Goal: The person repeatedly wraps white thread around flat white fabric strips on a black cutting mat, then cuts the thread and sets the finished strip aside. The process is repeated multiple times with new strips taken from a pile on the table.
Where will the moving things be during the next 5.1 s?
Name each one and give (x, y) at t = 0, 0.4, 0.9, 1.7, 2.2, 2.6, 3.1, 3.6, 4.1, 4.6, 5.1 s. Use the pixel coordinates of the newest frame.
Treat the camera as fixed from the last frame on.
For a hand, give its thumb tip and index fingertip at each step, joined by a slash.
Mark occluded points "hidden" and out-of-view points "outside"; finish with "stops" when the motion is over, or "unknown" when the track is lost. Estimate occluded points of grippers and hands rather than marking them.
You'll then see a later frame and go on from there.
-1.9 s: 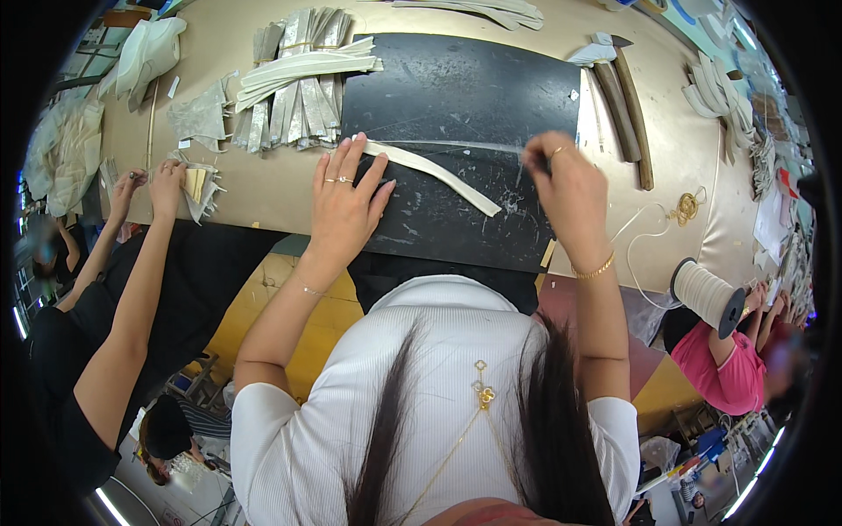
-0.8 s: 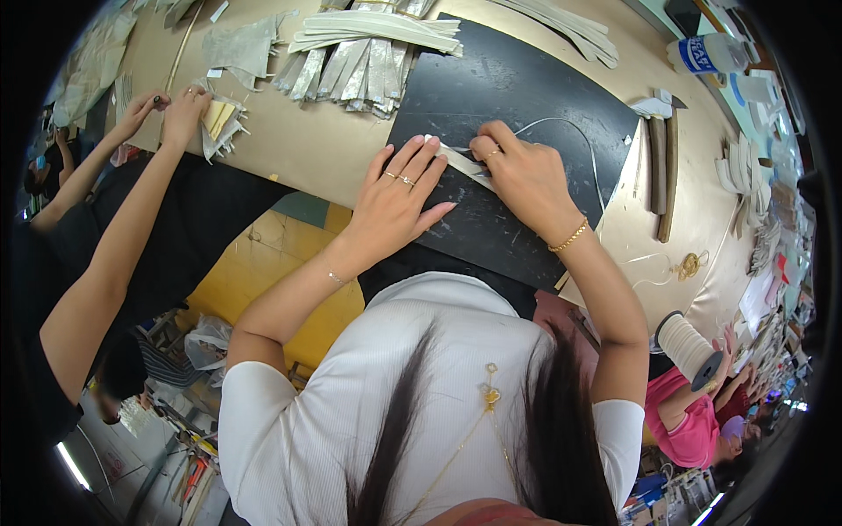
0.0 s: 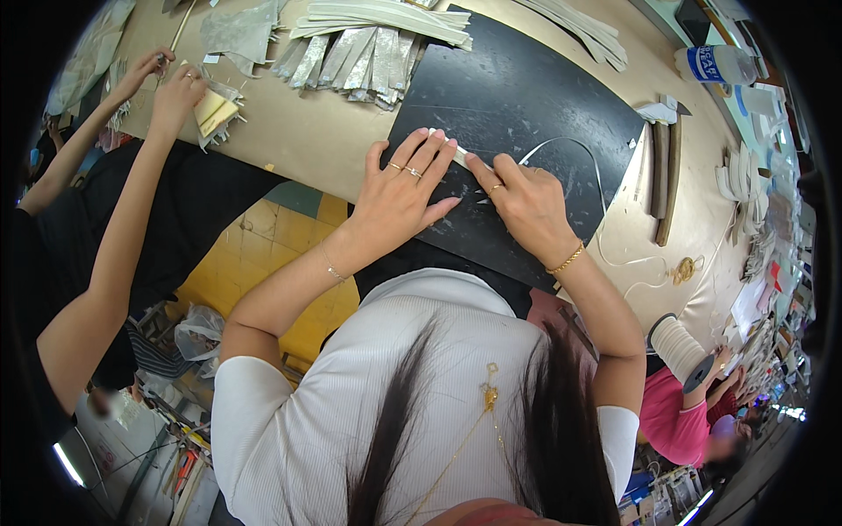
flat white fabric strip: (466, 159) (465, 158) (477, 164) (487, 174) (484, 171) (481, 170) (492, 178) (490, 177) (488, 177) (501, 190) (521, 211)
thin white thread tape: (583, 145) (586, 146) (588, 148) (596, 172) (595, 172) (595, 172) (616, 225) (612, 226) (611, 227) (633, 265) (607, 204)
small dark thread snips: (482, 196) (481, 195) (485, 194) hidden hidden hidden (569, 248) (570, 252) (571, 257) (572, 261) (559, 280)
left hand: (450, 200)/(452, 145) (450, 199)/(456, 152) (443, 193)/(471, 160) (451, 195)/(474, 161) (467, 206)/(491, 177) (493, 230)/(518, 191) (492, 225)/(513, 189) (494, 224)/(518, 193) (502, 232)/(530, 204) (505, 209)/(525, 185) (514, 220)/(515, 203)
right hand: (493, 185)/(474, 156) (491, 184)/(475, 155) (493, 183)/(478, 157) (533, 211)/(521, 185) (531, 212)/(521, 187) (531, 212)/(522, 191) (576, 238)/(563, 217) (569, 239)/(558, 217) (568, 237)/(558, 216) (568, 251)/(576, 228) (558, 253)/(561, 230)

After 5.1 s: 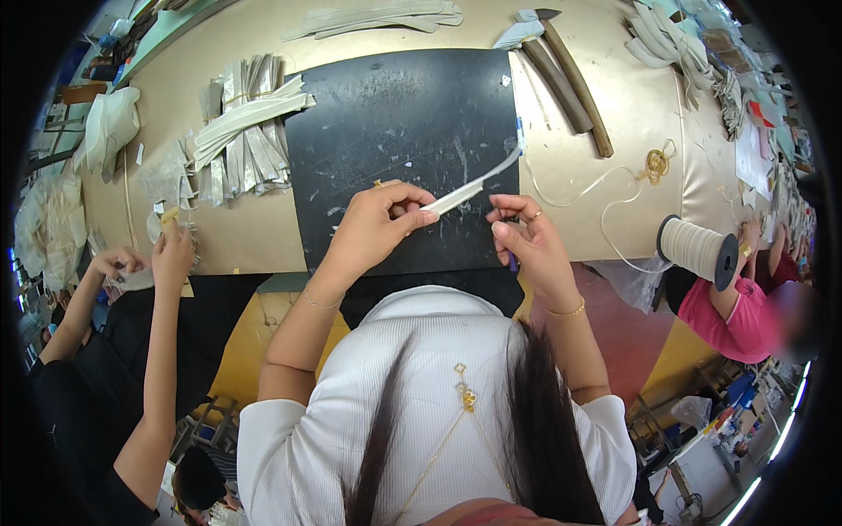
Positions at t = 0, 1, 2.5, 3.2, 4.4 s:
flat white fabric strip: (438, 206) (439, 212) (383, 16) hidden hidden
thin white thread tape: (517, 153) (505, 158) (466, 152) (426, 177) (630, 285)
small dark thread snips: (512, 250) (490, 214) (508, 148) (480, 167) hidden
left hand: (434, 219)/(431, 203) (438, 220)/(437, 212) (346, 28)/(347, 28) (414, 41)/(418, 24) (585, 252)/(587, 246)
right hand: (494, 225)/(491, 202) (487, 195)/(481, 179) (491, 152)/(488, 144) (448, 167)/(443, 162) (756, 439)/(755, 434)

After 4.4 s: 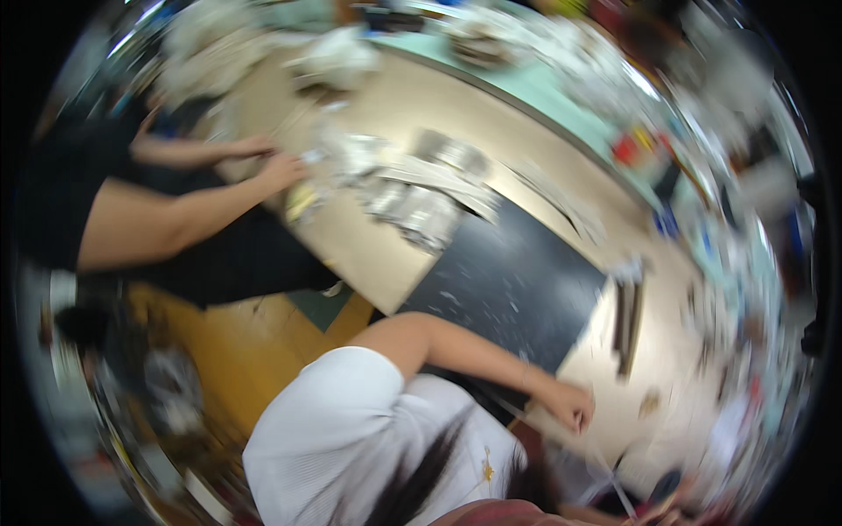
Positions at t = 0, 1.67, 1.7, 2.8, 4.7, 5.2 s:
thin white thread tape: (599, 460) (592, 451) (590, 453) (603, 477) outside (566, 466)
left hand: (570, 435)/(574, 433) (597, 449)/(590, 449) (599, 451)/(587, 455) (547, 470)/(543, 467) (565, 449)/(554, 449) (568, 483)/(560, 473)
right hand: outside (589, 454)/(584, 454) (578, 452)/(573, 453) (620, 443)/(616, 445) unknown

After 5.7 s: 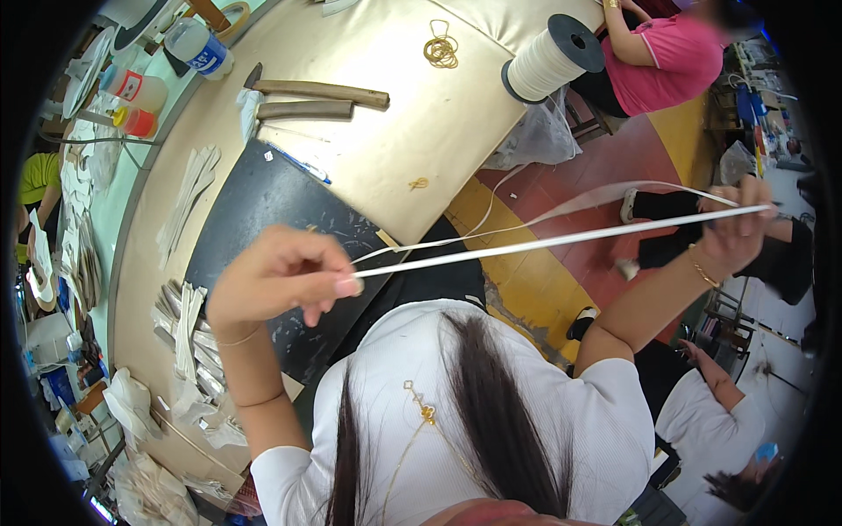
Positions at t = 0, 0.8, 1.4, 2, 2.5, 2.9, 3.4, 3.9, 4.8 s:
thin white thread tape: (559, 241) (573, 222) (585, 271) (464, 205) (318, 280) (306, 249) (305, 242) (309, 227) hidden
small dark thread snips: (763, 206) (662, 200) (745, 268) (530, 260) (336, 256) (330, 223) (333, 216) (339, 205) (411, 120)
left hand: (353, 280)/(346, 288) (577, 222)/(576, 191) (337, 287)/(338, 293) (321, 271)/(323, 280) (315, 288)/(320, 295) (183, 237)/(174, 234) (184, 232)/(180, 231) (185, 234)/(183, 233) (289, 251)/(287, 248)
right hand: (767, 212)/(760, 223) (608, 222)/(601, 211) (730, 266)/(718, 260) (609, 160)/(616, 151) (324, 286)/(322, 276) (315, 248)/(319, 249) (314, 239)/(320, 242) (318, 228)/(326, 229) (385, 138)/(382, 145)

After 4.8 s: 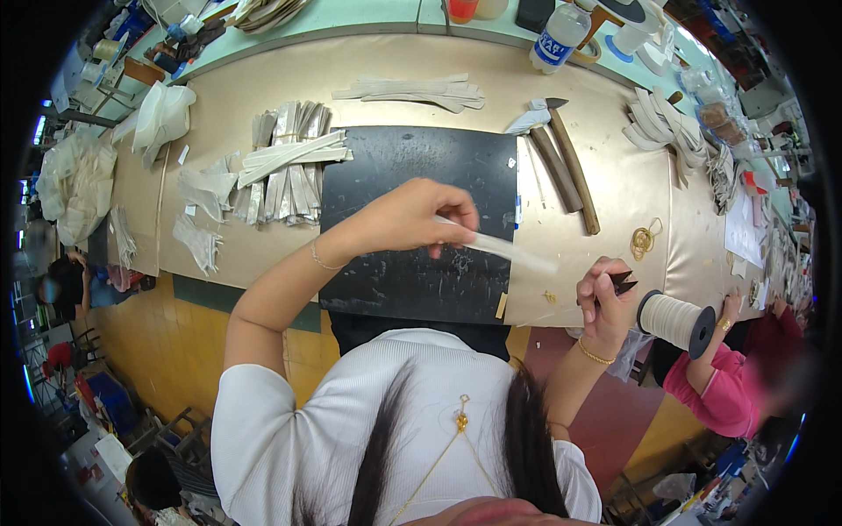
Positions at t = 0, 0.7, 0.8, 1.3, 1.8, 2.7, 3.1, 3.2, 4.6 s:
flat white fabric strip: (497, 246) (417, 242) (417, 243) (392, 239) (393, 239) (402, 241) (400, 241) (401, 241) (418, 246)
thin white thread tape: hidden (405, 221) (394, 221) (384, 230) (385, 231) (396, 236) (399, 237) (399, 237) (444, 247)
small dark thread snips: (618, 284) (450, 222) (437, 219) (423, 226) (421, 226) (426, 229) (425, 230) (425, 230) (485, 251)
left hand: (470, 240)/(466, 234) (377, 267)/(371, 233) (381, 269)/(374, 235) (384, 271)/(377, 238) (383, 271)/(376, 238) (382, 266)/(379, 231) (385, 265)/(387, 234) (386, 266)/(387, 235) (403, 272)/(411, 242)
right hand: (597, 273)/(588, 270) (417, 228)/(421, 233) (406, 226)/(411, 232) (395, 230)/(405, 238) (395, 231)/(404, 238) (404, 234)/(417, 244) (401, 233)/(418, 241) (401, 233)/(418, 240) (462, 249)/(477, 252)

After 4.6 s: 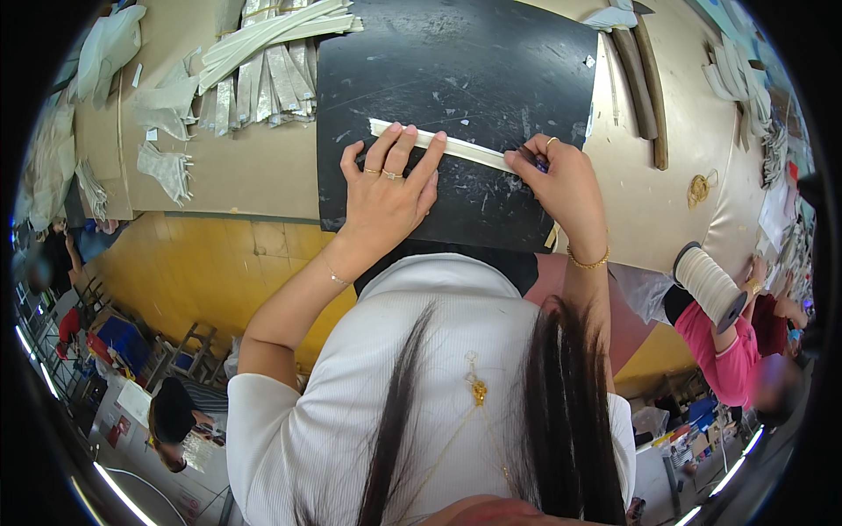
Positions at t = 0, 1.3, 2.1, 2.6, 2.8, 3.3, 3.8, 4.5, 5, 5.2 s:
flat white fabric strip: (450, 146) (453, 146) (454, 149) (453, 148) (454, 172) (531, 155) (421, 166) (434, 160) stops
thin white thread tape: (484, 150) (517, 161) (535, 168) (542, 169) (550, 182) (551, 152) (542, 113) (529, 116) stops
small dark thread snips: (537, 162) (556, 171) (569, 173) (569, 175) (584, 197) (580, 162) (563, 135) (531, 168) (521, 167) (520, 167)
left hand: (428, 177)/(441, 140) (489, 202)/(497, 160) (489, 200)/(512, 166) (511, 205)/(537, 172) (502, 198)/(524, 167) (491, 180)/(519, 160) (489, 138)/(511, 129) (490, 136)/(510, 131) (484, 135)/(510, 131) (482, 138)/(508, 132)
right hand: (508, 156)/(524, 160) (531, 167)/(549, 173) (549, 173)/(563, 177) (548, 171)/(560, 175) (561, 185)/(565, 184) (561, 156)/(569, 145) (545, 128)/(552, 108) (526, 169)/(532, 128) stops

